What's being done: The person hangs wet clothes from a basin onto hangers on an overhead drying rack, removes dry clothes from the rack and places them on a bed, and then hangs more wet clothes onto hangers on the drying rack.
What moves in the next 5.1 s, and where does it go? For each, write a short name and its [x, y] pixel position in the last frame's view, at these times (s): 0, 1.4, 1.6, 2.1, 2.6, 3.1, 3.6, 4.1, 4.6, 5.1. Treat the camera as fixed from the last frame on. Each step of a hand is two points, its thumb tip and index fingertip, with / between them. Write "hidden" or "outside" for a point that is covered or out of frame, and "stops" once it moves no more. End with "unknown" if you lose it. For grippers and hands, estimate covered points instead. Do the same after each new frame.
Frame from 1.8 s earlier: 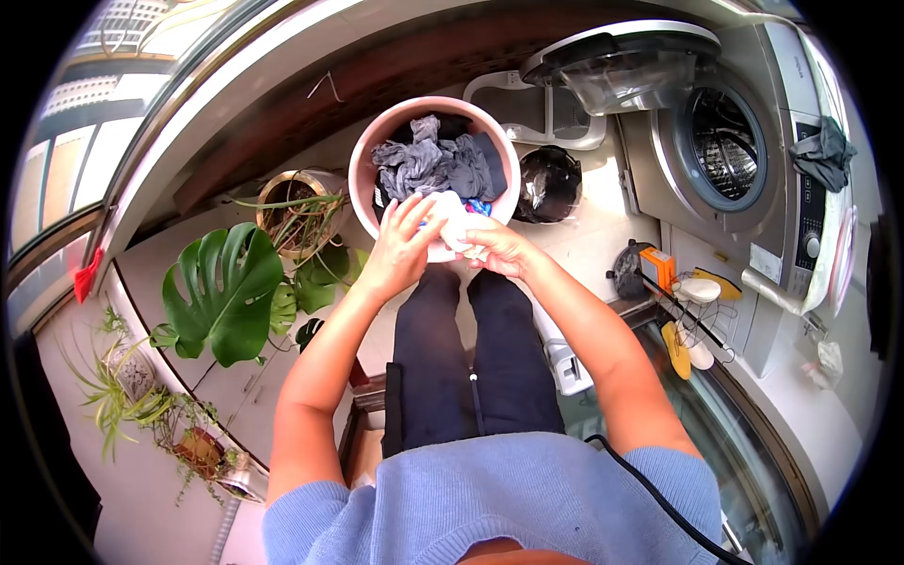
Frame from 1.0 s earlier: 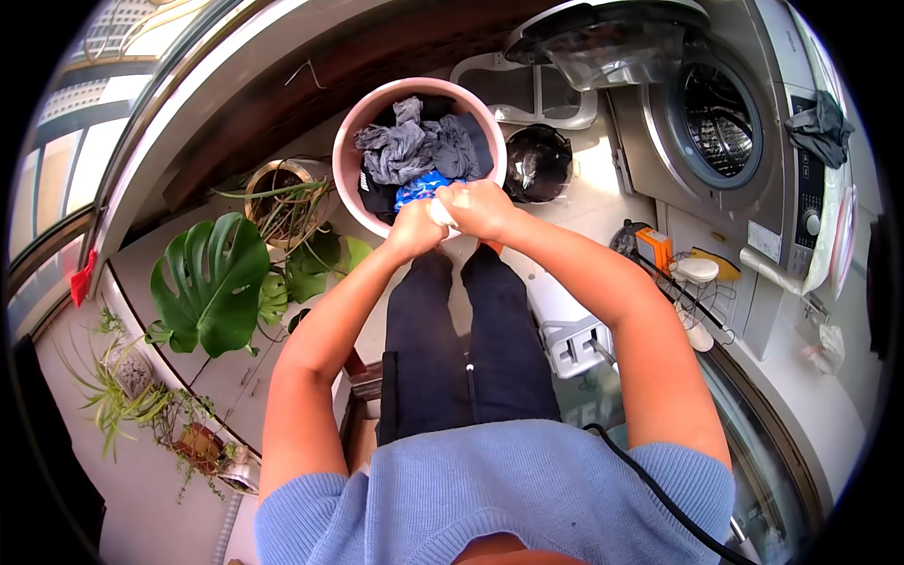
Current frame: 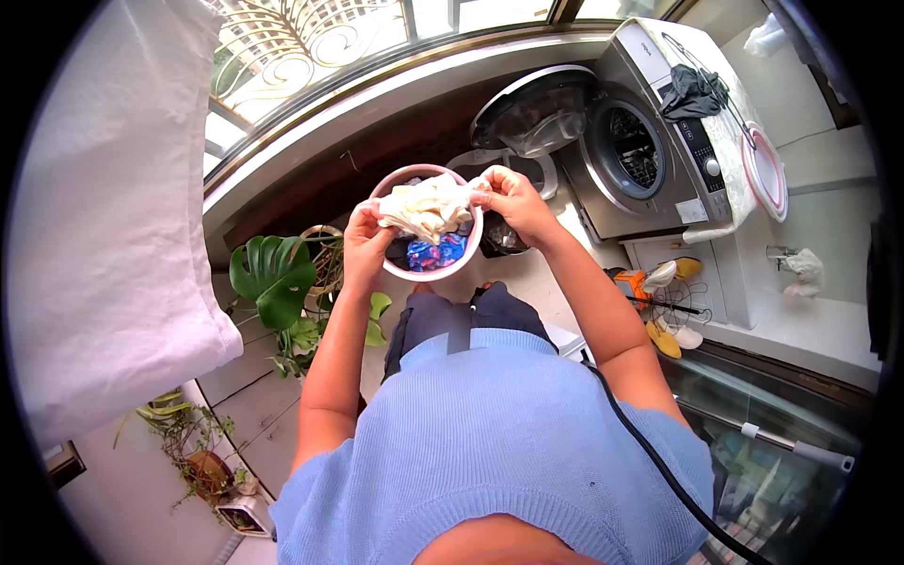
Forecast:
cream underwear: [427, 206] [462, 209] [445, 238] [456, 242] [457, 224] [471, 246] [518, 212] [506, 194] [530, 175] [541, 207]
black plastic hanger: [702, 78] [702, 78] [702, 78] [702, 78] [702, 78] [702, 78] [702, 83] [734, 85] [610, 154] [569, 130]
left hand: [398, 223]/[384, 219] [463, 181]/[475, 158] [432, 188]/[453, 162] [418, 197]/[444, 181] [367, 191]/[380, 176] [451, 227]/[457, 229] [465, 212]/[470, 199] [490, 196]/[473, 173] [528, 184]/[508, 150] [511, 177]/[513, 169]
right hand: [471, 193]/[476, 190] [470, 216]/[475, 188] [442, 221]/[441, 215] [491, 217]/[496, 215] [541, 238]/[533, 228] [715, 119]/[718, 111] [740, 117]/[738, 114] [756, 105]/[755, 105] [695, 151]/[693, 143] [664, 216]/[671, 210]

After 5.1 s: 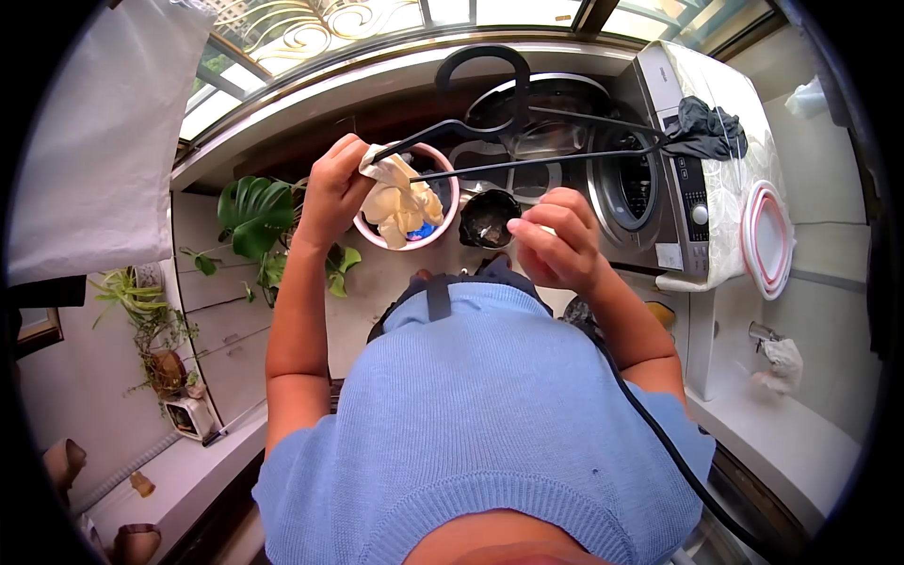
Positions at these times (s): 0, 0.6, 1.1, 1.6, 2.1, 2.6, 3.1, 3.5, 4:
cream underwear: [397, 201] [381, 230] [402, 216] [482, 240] [777, 229] hidden hidden [638, 198] [522, 210]
black plastic hanger: [494, 134] [405, 182] [413, 179] [491, 183] [839, 185] hidden hidden [609, 132] [442, 143]
left hand: [373, 171]/[374, 164] [279, 213]/[272, 215] [296, 210]/[286, 213] [366, 196]/[364, 184] [357, 171]/[361, 152] [403, 147]/[409, 131] [397, 173]/[399, 151] [456, 206]/[448, 133] [436, 213]/[414, 134]
right hand: [520, 233]/[513, 226] [496, 234]/[492, 224] [551, 233]/[536, 211] [608, 263]/[611, 243] [854, 319]/[855, 308] unknown

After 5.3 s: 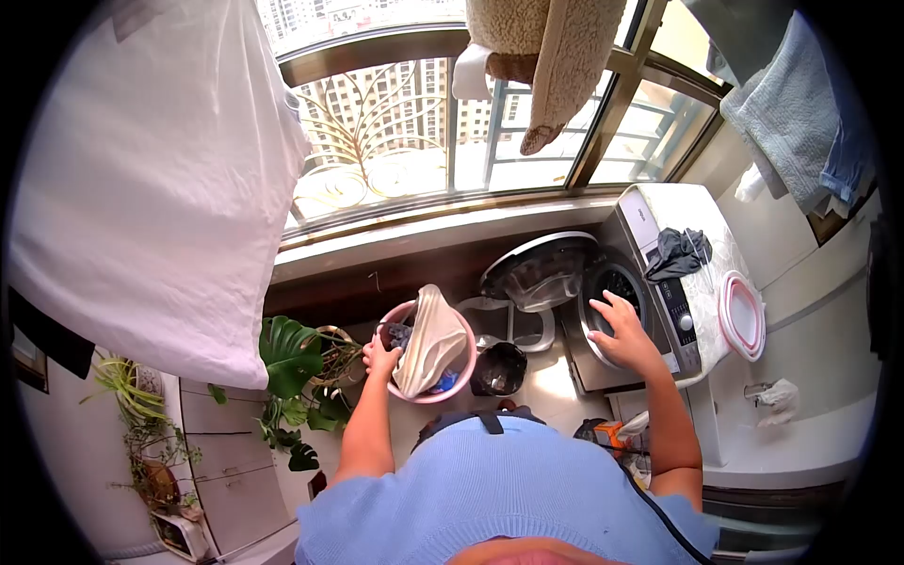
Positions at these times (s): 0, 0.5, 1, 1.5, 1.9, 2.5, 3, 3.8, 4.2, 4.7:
pale blue-grey sweatshirt: [742, 35] [742, 35] [742, 35] hidden outside outside [618, 168] [570, 247] [536, 279] [506, 313]
left hand: [401, 351]/[376, 332] [287, 421]/[264, 461] [137, 241]/[109, 218] unknown

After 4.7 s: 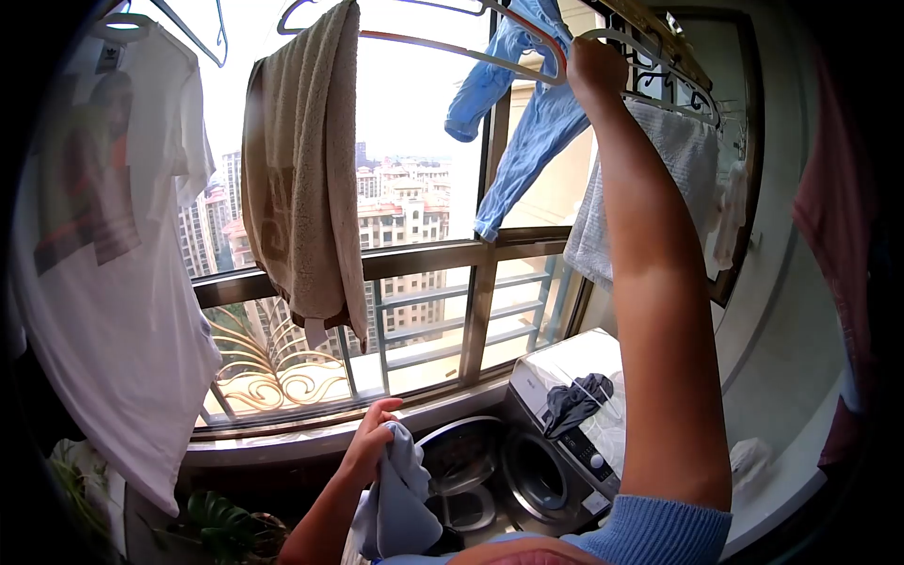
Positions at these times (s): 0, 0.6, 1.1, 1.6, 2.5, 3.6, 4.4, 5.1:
pale blue-grey sweatshirt: [397, 497] [407, 514] [394, 550] [347, 561] [329, 537] [318, 544] [332, 527] hidden
small blue pants: [530, 99] [491, 403] [441, 525] [344, 523] [356, 505] [360, 515] [363, 501] [373, 520]
thin white wire hanger: hidden [468, 386] [445, 526] [408, 520] [553, 434] [454, 480] [422, 430] [563, 14]
left hand: [393, 436]/[400, 404] [428, 442]/[394, 395] [428, 513]/[418, 511] [282, 487]/[289, 493] [322, 453]/[286, 420] [335, 450]/[316, 407] [354, 459]/[348, 439] [324, 465]/[328, 460]
right hand: [578, 50]/[584, 54] [549, 436]/[538, 421] [444, 548]/[460, 505] [436, 510]/[410, 511] [611, 406]/[606, 402] [476, 428]/[456, 427] [471, 411]/[442, 409] [571, 49]/[571, 52]

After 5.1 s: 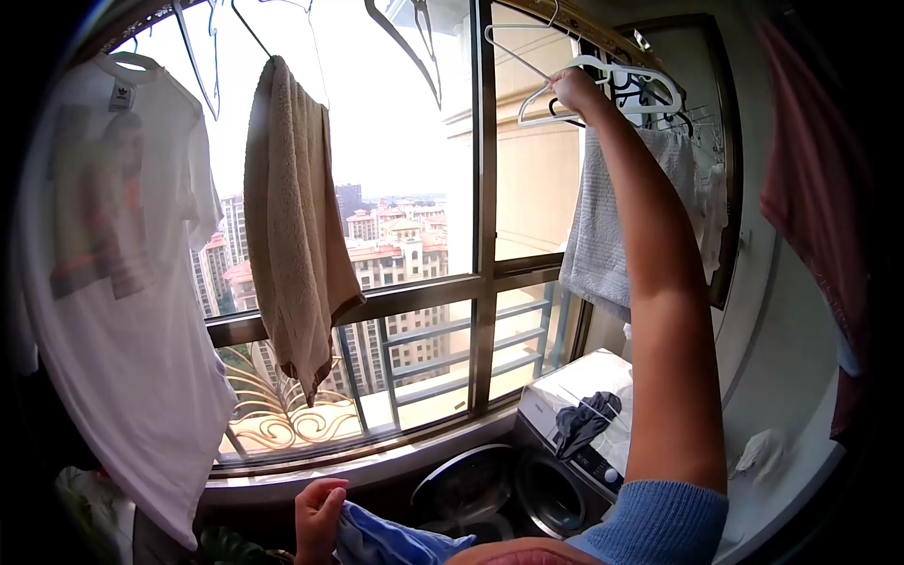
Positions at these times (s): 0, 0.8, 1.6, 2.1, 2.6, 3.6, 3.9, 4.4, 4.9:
small blue pants: [391, 541] [387, 547] [412, 548] [407, 561] outside hidden hidden hidden outside
thin white wire hanger: [537, 49] [501, 32] [498, 33] [479, 50] hidden hidden hidden hidden hidden
white printed T-shirt: [127, 268] [127, 268] [127, 268] [127, 268] [127, 268] [127, 268] [79, 323] [173, 249] [135, 249]
left hand: [342, 490]/[345, 485] [343, 509]/[345, 505] [369, 516]/[371, 513] [373, 532]/[368, 522] outside unknown
right hand: [546, 82]/[547, 85] [508, 55]/[525, 66] [512, 55]/[526, 66] [514, 69]/[519, 65] [398, 459]/[389, 407] unknown

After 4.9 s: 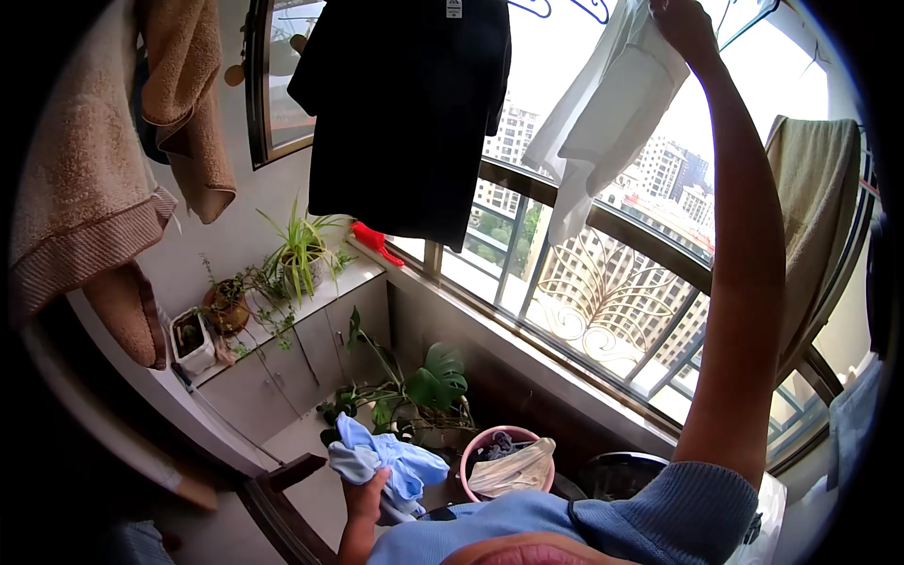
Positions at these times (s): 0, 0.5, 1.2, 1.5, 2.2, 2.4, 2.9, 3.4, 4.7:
pale blue-grey sweatshirt: [353, 463] [358, 457] [356, 448] [369, 484] [399, 553] [349, 511] [263, 464] [147, 482] hidden
small blue pants: [395, 458] [402, 457] [417, 437] [421, 475] [431, 550] [414, 510] [313, 526] [185, 515] hidden
white printed T-shirt: [614, 113] [605, 154] [540, 321] [459, 475] [350, 489] [331, 458] [295, 417] [218, 470] hidden
left hand: [387, 471]/[364, 449] [393, 464]/[367, 443] [400, 456]/[377, 426] [431, 414]/[414, 385] [314, 504]/[317, 488] [360, 483]/[350, 478] [305, 504]/[260, 477] [169, 495]/[167, 482] [127, 562]/outside
right hand: [655, 1]/outside [653, 98]/[649, 87] [553, 177]/[537, 171] [397, 438]/[359, 408] [443, 466]/[417, 453] [438, 518]/[391, 477] [296, 476]/[293, 465] [190, 463]/[191, 457] [347, 513]/[354, 505]

